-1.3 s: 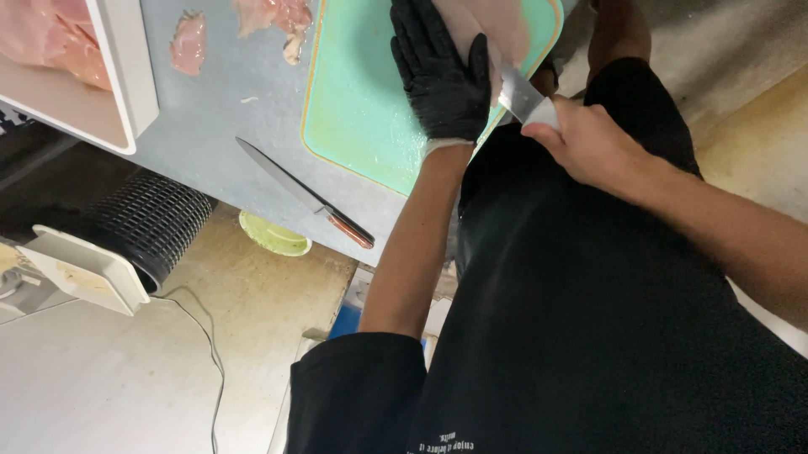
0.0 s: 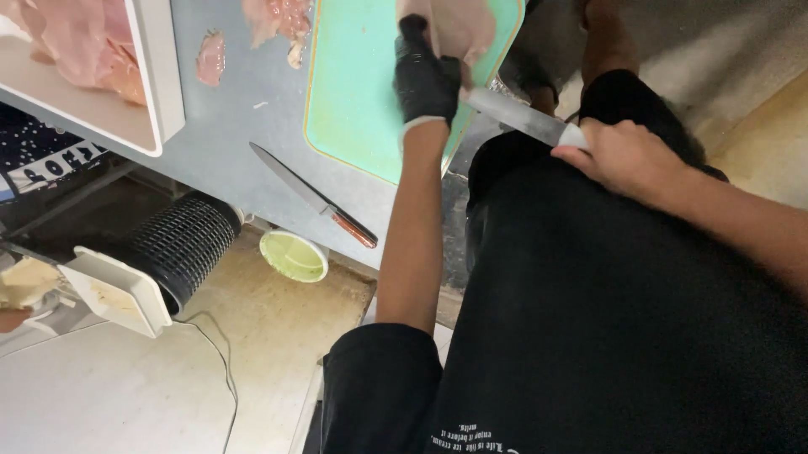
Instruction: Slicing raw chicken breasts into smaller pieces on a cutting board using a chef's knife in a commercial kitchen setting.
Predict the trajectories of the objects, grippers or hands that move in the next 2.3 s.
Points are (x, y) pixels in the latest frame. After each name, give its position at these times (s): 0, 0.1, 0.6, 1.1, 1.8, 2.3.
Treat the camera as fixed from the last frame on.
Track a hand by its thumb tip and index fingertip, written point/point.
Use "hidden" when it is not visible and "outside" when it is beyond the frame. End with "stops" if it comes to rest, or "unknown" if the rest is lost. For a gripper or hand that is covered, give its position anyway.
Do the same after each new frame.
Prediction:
white-handled chef's knife: (530, 122) (538, 124) (502, 70) (502, 106) outside outside
raw chicken breast: (460, 25) (445, 32) (421, 58) (386, 68) stops
raw chicken slice: hidden hidden hidden (415, 68) (410, 38) (406, 12)
left hand: (444, 68)/(421, 26) (420, 82)/(405, 52) (400, 44)/(384, 48) (388, 52)/(388, 50) outside (418, 31)/(400, 27)
right hand: (554, 155)/(588, 148) (571, 152)/(610, 149) (543, 108)/(576, 110) (540, 147)/(578, 138) outside outside

